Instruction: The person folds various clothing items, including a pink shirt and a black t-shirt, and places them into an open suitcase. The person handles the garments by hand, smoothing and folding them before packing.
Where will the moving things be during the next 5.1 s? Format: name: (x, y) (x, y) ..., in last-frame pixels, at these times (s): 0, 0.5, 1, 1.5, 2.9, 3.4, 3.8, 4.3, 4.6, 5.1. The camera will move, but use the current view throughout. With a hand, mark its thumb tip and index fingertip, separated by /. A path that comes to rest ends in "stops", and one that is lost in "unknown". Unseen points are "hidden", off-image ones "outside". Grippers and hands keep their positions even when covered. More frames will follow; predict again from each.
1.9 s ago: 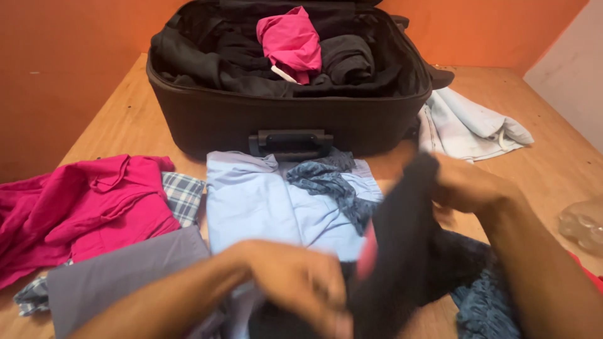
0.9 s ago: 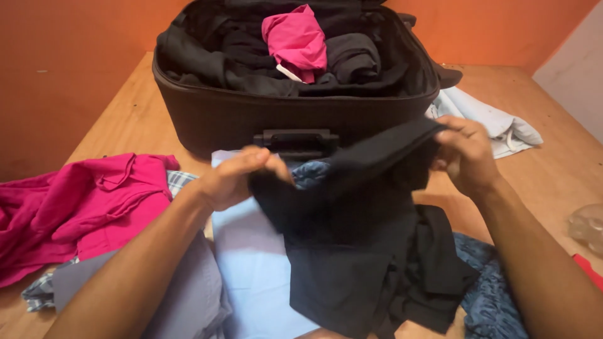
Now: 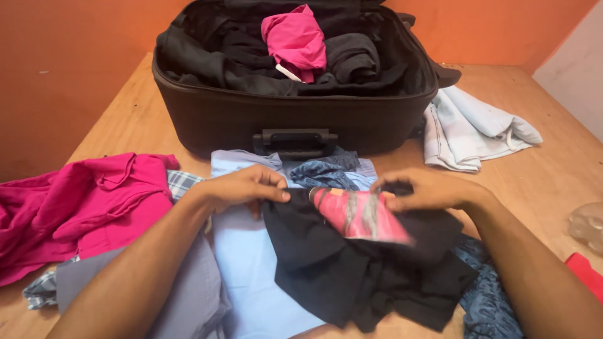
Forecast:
black t-shirt with pink graphic print: (367, 250) (342, 196) (339, 196) (360, 234) (344, 228) (341, 231) (340, 210) (335, 202) stops
left hand: (286, 197)/(278, 202) (263, 143)/(264, 137) (261, 165)/(264, 161) (230, 192)/(242, 173) (283, 203)/(281, 203) (291, 227)/(283, 212) (294, 203)/(285, 186) (308, 183)/(307, 173) (318, 214)/(321, 184) (315, 224)/(319, 173)
right hand: (391, 204)/(379, 190) (446, 143)/(444, 134) (409, 145)/(419, 140) (498, 156)/(486, 153) (405, 218)/(396, 205) (371, 230)/(369, 196) (375, 177)/(385, 173) (357, 188)/(356, 175) (343, 221)/(338, 197) (348, 225)/(341, 173)

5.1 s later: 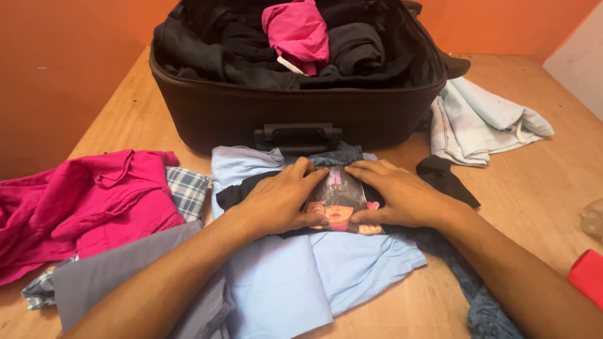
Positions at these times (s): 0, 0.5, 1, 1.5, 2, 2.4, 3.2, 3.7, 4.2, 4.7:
black t-shirt with pink graphic print: (337, 200) (338, 201) (338, 199) (341, 179) (333, 173) (332, 174) (325, 178) (304, 168) stops
left hand: (321, 222)/(325, 169) (322, 231)/(321, 164) (323, 224)/(318, 179) (325, 204)/(320, 155) (316, 187)/(310, 138) (316, 191)/(307, 138) (309, 200)/(300, 172) (282, 176)/(272, 151) (282, 175)/(273, 138) (285, 175)/(274, 142)
right hand: (355, 223)/(347, 169) (363, 235)/(349, 164) (359, 204)/(358, 177) (374, 169)/(363, 149) (346, 209)/(342, 163) (350, 203)/(348, 159) (352, 205)/(346, 156) (316, 180)/(324, 142) (315, 180)/(319, 138) (316, 181)/(320, 138)

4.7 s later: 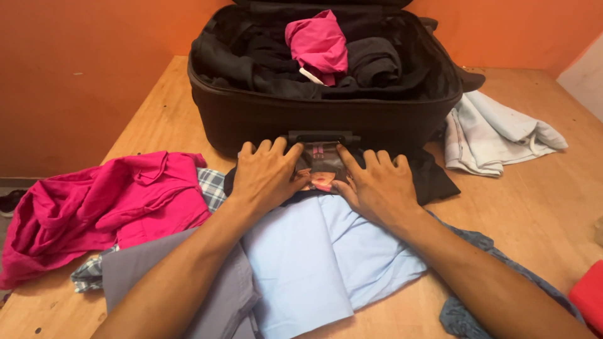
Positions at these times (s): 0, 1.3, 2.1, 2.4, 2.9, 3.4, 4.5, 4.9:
left hand: (307, 179)/(298, 149) (307, 171)/(303, 142) (305, 171)/(300, 144) (306, 171)/(300, 144) (324, 179)/(328, 148) (326, 180)/(331, 149) (317, 182)/(316, 145) (316, 177)/(314, 145)
right hand: (336, 186)/(341, 146) (346, 178)/(341, 149) (338, 189)/(341, 146) (342, 188)/(347, 153) (345, 192)/(343, 152) (345, 191)/(346, 145) (342, 194)/(343, 161) (341, 195)/(341, 157)

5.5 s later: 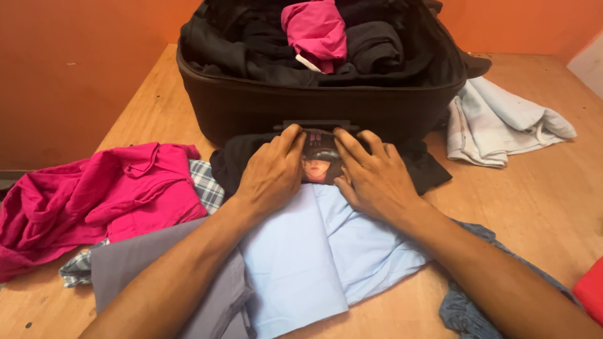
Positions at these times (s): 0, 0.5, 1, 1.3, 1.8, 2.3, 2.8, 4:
left hand: (297, 161)/(301, 134) (295, 159)/(300, 129) (297, 158)/(300, 126) (303, 163)/(301, 128) (309, 167)/(313, 131) (310, 174)/(309, 127) (286, 172)/(302, 130) (283, 175)/(300, 126)

